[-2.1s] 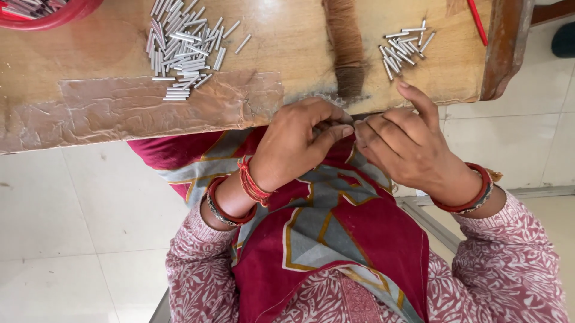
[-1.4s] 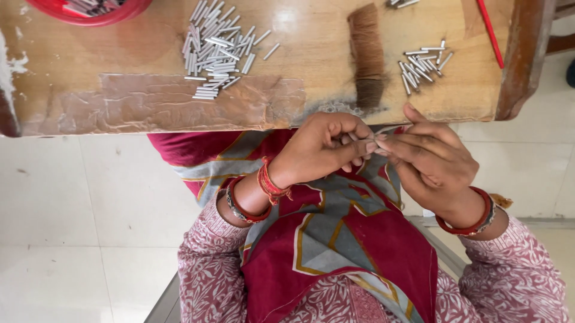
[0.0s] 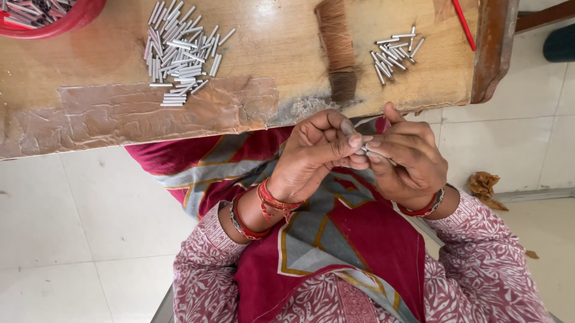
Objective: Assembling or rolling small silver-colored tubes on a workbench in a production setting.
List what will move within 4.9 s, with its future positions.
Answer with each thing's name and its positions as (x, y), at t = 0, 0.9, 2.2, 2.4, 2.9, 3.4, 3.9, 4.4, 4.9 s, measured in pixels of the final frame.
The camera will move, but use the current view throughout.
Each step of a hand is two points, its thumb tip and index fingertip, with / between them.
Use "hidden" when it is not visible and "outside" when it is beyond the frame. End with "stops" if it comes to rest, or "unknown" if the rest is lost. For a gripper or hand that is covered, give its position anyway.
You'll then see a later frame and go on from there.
small silver tube: (362, 148) (363, 140) (361, 153) (362, 133) hidden hidden hidden hidden hidden
small tuft of brown bristles: hidden hidden hidden hidden hidden hidden hidden (341, 114) (343, 126)
left hand: (350, 139)/(350, 135) (347, 134)/(342, 125) (349, 146)/(345, 144) (353, 129)/(350, 125) (341, 94)/(342, 88) (340, 100)/(339, 88) (346, 101)/(344, 79) (337, 95)/(324, 85) (336, 135)/(333, 122)
right hand: (366, 150)/(370, 141) (364, 141)/(360, 126) (366, 153)/(362, 140) (365, 137)/(363, 128) (382, 122)/(358, 120) (362, 122)/(356, 118) (362, 123)/(357, 121) (358, 120)/(349, 110) (354, 138)/(352, 126)

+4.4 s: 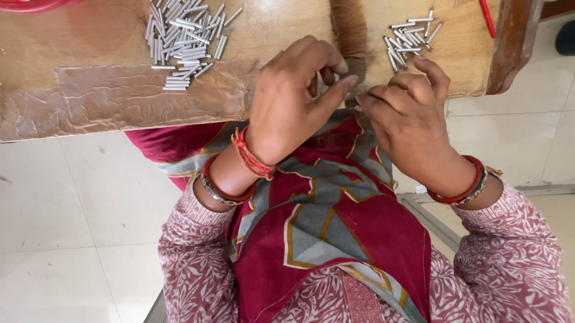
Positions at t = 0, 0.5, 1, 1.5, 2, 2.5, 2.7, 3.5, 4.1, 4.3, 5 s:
small silver tube: (233, 17) (233, 17) (233, 17) (287, 53) (345, 90) (367, 138) (371, 139) (367, 128) (370, 135) (372, 138) hidden
small tuft of brown bristles: (351, 102) (353, 115) (361, 121) (365, 117) (365, 117) (372, 140) (373, 141) hidden hidden hidden hidden
left hand: (349, 81)/(336, 69) (346, 125)/(343, 110) (359, 128)/(355, 132) (284, 49)/(278, 43) (338, 100)/(350, 78) (355, 125)/(353, 121) (355, 129)/(353, 125) (350, 121)/(347, 111) (355, 129)/(350, 117) (355, 131)/(352, 124) (349, 77)/(353, 71)
right hand: (368, 109)/(360, 98) (364, 128)/(362, 115) (369, 136)/(366, 115) (382, 122)/(373, 114) (380, 124)/(377, 118) (375, 139)/(379, 131) (371, 140)/(377, 132) (374, 132)/(369, 116) (375, 137)/(371, 120) (375, 142)/(372, 122) (393, 109)/(365, 100)

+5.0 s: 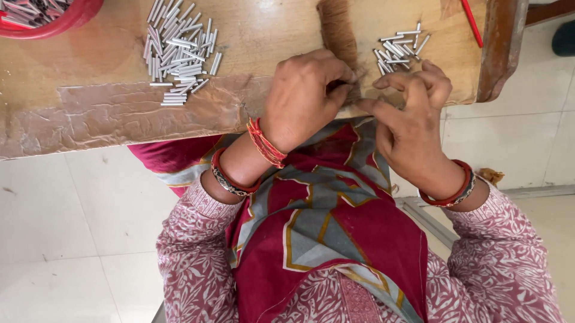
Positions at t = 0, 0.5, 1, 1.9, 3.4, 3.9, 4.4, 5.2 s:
small silver tube: (214, 63) (214, 63) (214, 63) (214, 63) (245, 60) (362, 145) (362, 148) (363, 138)
small tuft of brown bristles: hidden hidden hidden (350, 120) (363, 124) (370, 147) (369, 150) hidden
left hand: (344, 86)/(348, 80) (347, 96)/(351, 75) (351, 96)/(353, 63) (344, 128)/(336, 111) (250, 62)/(241, 49) (350, 133)/(349, 129) (351, 137)/(350, 135) (349, 135)/(343, 126)
right hand: (388, 115)/(361, 108) (367, 116)/(365, 114) (368, 118)/(366, 118) (362, 132)/(360, 120) (379, 135)/(369, 128) (376, 145)/(378, 141) (366, 148)/(371, 141) (362, 149)/(369, 115)

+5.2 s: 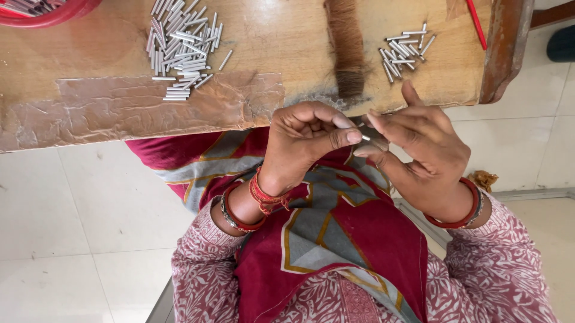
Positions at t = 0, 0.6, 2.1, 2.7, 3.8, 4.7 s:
left hand: (349, 136)/(344, 126) (352, 140)/(347, 133) (349, 93)/(350, 77) (350, 92)/(350, 67) (344, 130)/(343, 124) (283, 80)/(279, 71)
right hand: (362, 149)/(370, 115) (371, 149)/(366, 135) (370, 118)/(363, 115) (367, 118)/(366, 115) (362, 137)/(363, 126) (376, 129)/(373, 122)

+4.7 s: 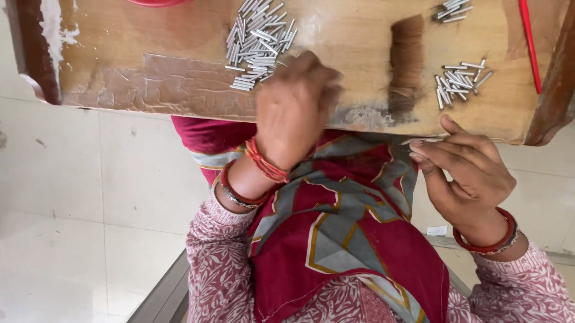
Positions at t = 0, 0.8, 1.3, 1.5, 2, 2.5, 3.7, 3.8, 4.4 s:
small silver tube: hidden (411, 155) (408, 158) (406, 156) (408, 147) (411, 151) (452, 96) hidden hidden
small tuft of brown bristles: (406, 143) (410, 161) (406, 164) (405, 162) hidden hidden hidden hidden hidden
left hand: (336, 90)/(335, 81) (395, 143)/(394, 139) (392, 147)/(392, 146) (393, 146)/(392, 141) (390, 142)/(387, 134) (395, 147)/(390, 135) (394, 104)/(395, 91) (393, 103)/(396, 92) (394, 113)/(398, 97)
right hand: (417, 149)/(417, 141) (414, 159)/(418, 154) (405, 163)/(410, 156) (406, 164)/(410, 154) (412, 153)/(412, 141) (412, 159)/(415, 142) (453, 105)/(456, 87) (433, 134)/(412, 126) (410, 140)/(402, 130)

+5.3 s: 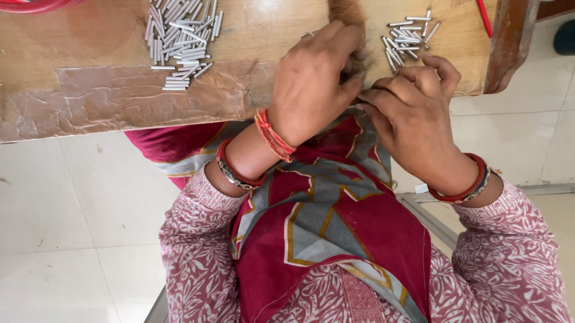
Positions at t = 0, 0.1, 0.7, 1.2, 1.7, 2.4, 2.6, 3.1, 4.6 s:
small silver tube: (219, 23) (219, 23) (219, 23) (219, 23) (266, 50) (342, 94) (364, 132) (372, 139) (369, 133)
small tuft of brown bristles: (356, 101) (352, 101) (358, 115) (362, 119) (365, 116) (370, 120) (370, 134) (374, 142) hidden
left hand: (356, 76)/(354, 55) (356, 76)/(345, 59) (349, 124)/(346, 112) (361, 128)/(356, 130) (276, 53)/(271, 51) (344, 106)/(350, 80) (350, 120)/(352, 113) (355, 129)/(354, 123) (356, 127)/(352, 120)
right hand: (369, 109)/(371, 102) (368, 109)/(365, 100) (367, 129)/(366, 117) (375, 133)/(371, 115) (378, 120)/(376, 112) (382, 125)/(381, 118) (378, 133)/(380, 128) (371, 142)/(379, 134) (373, 133)/(369, 119)

